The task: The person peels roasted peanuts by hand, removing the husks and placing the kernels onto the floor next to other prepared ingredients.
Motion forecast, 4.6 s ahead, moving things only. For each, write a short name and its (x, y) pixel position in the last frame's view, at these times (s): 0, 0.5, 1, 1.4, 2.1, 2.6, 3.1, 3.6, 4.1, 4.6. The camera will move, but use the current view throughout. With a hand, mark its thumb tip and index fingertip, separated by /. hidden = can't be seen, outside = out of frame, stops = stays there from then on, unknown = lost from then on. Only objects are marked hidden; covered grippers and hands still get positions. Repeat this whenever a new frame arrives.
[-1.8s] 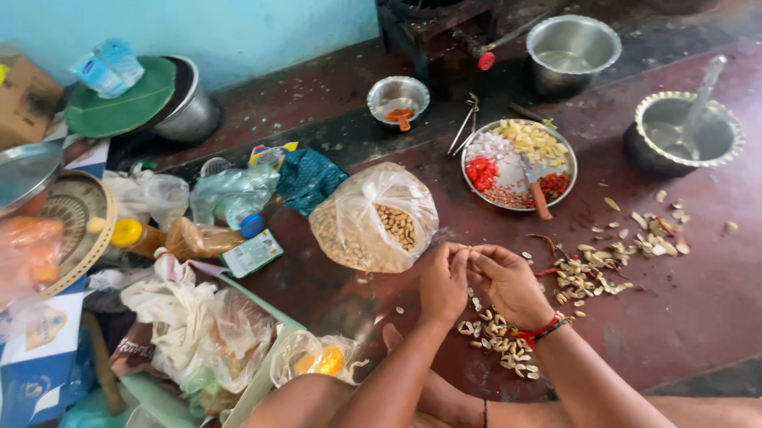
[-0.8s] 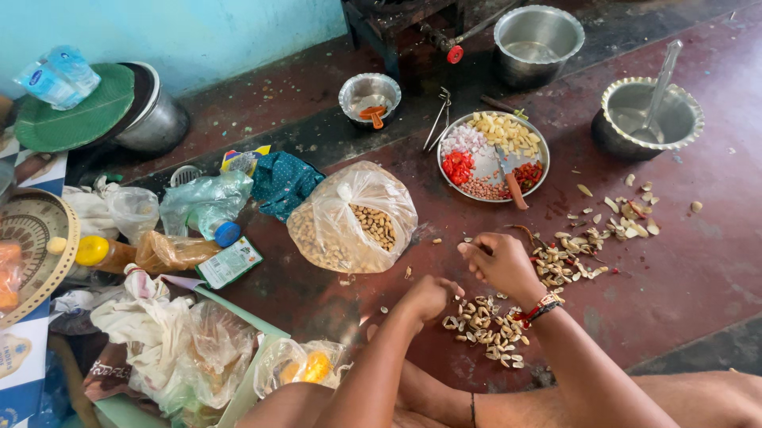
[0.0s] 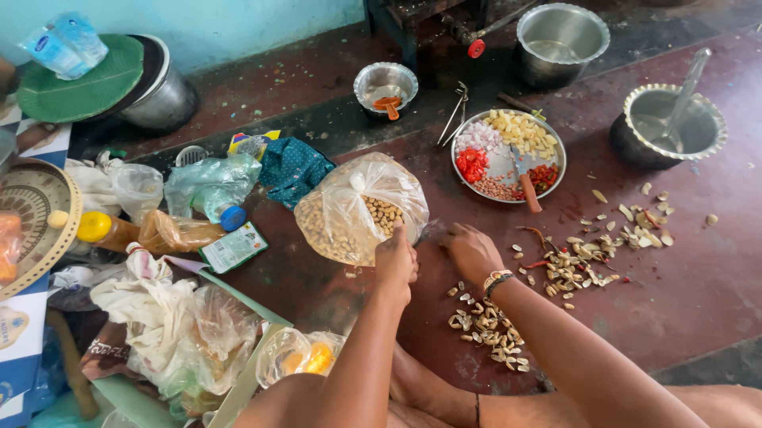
peanut pod: hidden hidden (486, 259) (488, 256) (483, 266) (477, 273) (479, 274) (482, 298) hidden hidden
handful of reddish peanut kernels: hidden hidden hidden hidden hidden hidden hidden hidden (478, 289) (513, 295)
left hand: (397, 222)/(405, 252) (430, 235)/(441, 255) (485, 265)/(479, 257) (486, 258)/(479, 256) (482, 263)/(477, 263) (474, 271)/(467, 270) (475, 274)/(467, 273) (485, 281)/(485, 301) (456, 258)/(475, 272) (443, 268)/(519, 254)
right hand: (449, 246)/(439, 241) (476, 268)/(478, 269) (500, 261)/(491, 257) (503, 258)/(494, 255) (492, 268)/(480, 264) (481, 277)/(473, 276) (482, 275)/(472, 277) (514, 280)/(503, 284) (525, 278)/(494, 268) (525, 273)/(487, 255)

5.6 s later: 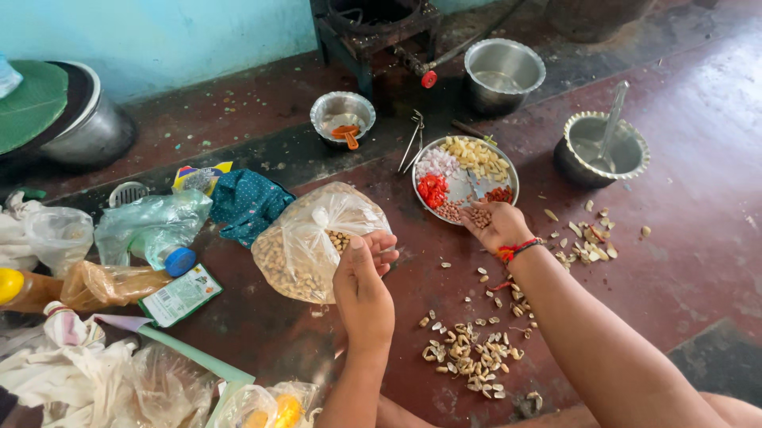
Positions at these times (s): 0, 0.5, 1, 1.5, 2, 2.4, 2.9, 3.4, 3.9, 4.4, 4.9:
handful of reddish peanut kernels: (477, 215) (462, 213) stops
peanut pod: hidden hidden hidden hidden hidden hidden hidden (467, 305) (495, 302) (494, 297) (480, 299)
left hand: (354, 242)/(389, 238) (344, 237)/(379, 233) (339, 240)/(375, 235) (278, 245)/(313, 231) (234, 253)/(269, 239) (241, 251)/(269, 237) (330, 243)/(347, 241) (442, 281)/(438, 282) (499, 308)/(491, 302) (492, 302)/(488, 297) (475, 298)/(478, 298)
right hand: (480, 204)/(475, 200) (486, 196)/(480, 196) (493, 197)/(480, 202) (449, 206)/(446, 204) (361, 260)/(357, 258) (363, 255)/(354, 245) (453, 312)/(452, 308) (460, 306)/(462, 303) (504, 302)/(494, 298) (507, 300)/(496, 295) (495, 299)/(484, 296)

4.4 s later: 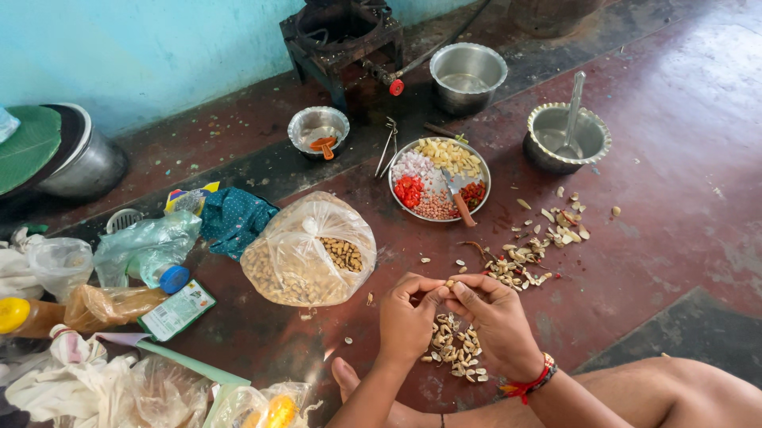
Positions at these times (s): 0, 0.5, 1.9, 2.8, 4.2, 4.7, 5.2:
peanut pod: hidden hidden hidden hidden hidden (465, 327) (470, 302)
left hand: (445, 289)/(442, 285) (435, 288)/(438, 288) (429, 327)/(421, 319) (345, 277)/(345, 272) (381, 264)/(375, 267) (435, 323)/(435, 317) (423, 307)/(423, 303)
right hand: (461, 286)/(452, 283) (454, 287)/(444, 285) (482, 345)/(470, 320) (472, 356)/(468, 347) (464, 335)/(458, 332) (465, 326)/(466, 327) (473, 307)/(475, 305)

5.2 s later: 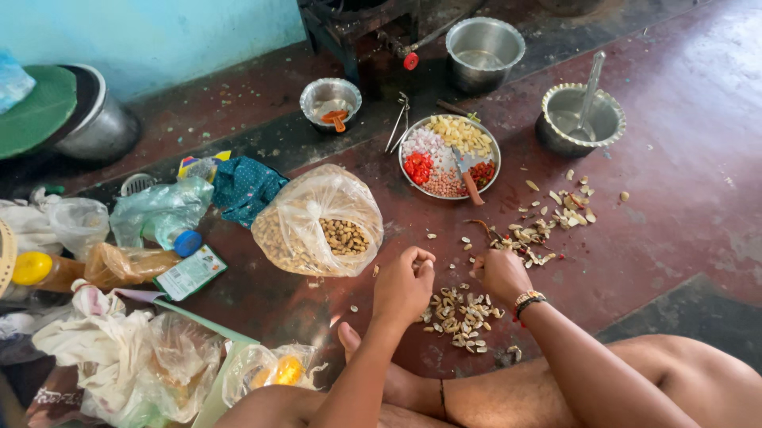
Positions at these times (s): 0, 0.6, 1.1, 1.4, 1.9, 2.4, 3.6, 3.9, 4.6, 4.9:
peanut pod: (474, 267) (457, 258) (459, 247) (458, 244) (455, 248) hidden hidden hidden hidden hidden
peanut pod: hidden hidden hidden hidden hidden hidden (480, 254) (473, 268) (454, 257) (455, 257)
left hand: (429, 263)/(429, 260) (458, 265)/(450, 259) (456, 248)/(457, 247) (455, 245)/(457, 241) (455, 248)/(456, 245) (460, 290)/(451, 293) (422, 259)/(415, 239) (425, 262)/(421, 245) (453, 264)/(445, 258) (454, 258)/(447, 253)
right hand: (476, 272)/(479, 271) (464, 260)/(456, 256) (474, 252)/(464, 246) (475, 250)/(464, 243) (463, 258)/(448, 252) (496, 271)/(490, 274) (482, 256)/(481, 251) (480, 268)/(478, 267) (462, 257)/(453, 255) (465, 253)/(456, 253)

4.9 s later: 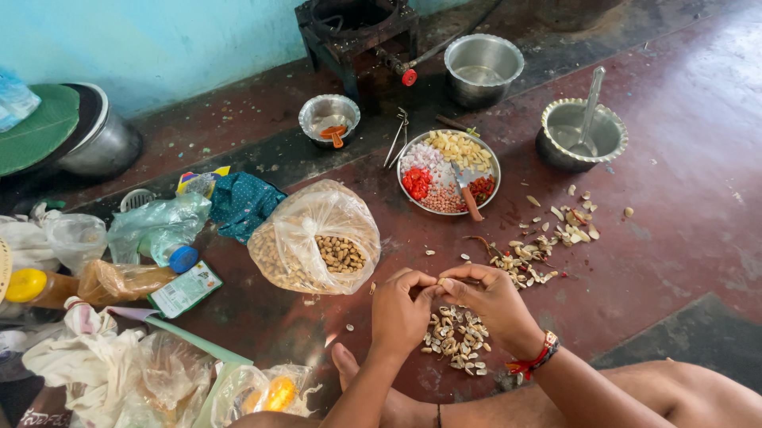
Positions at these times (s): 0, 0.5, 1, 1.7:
peanut pod: (439, 285) (438, 278) (446, 290) (457, 317)
left hand: (437, 287)/(431, 282) (441, 283)/(439, 279) (442, 289)/(437, 290) (459, 323)/(447, 323)
right hand: (449, 281)/(441, 281) (454, 277)/(446, 274) (448, 290)/(434, 291) (519, 258)/(497, 262)

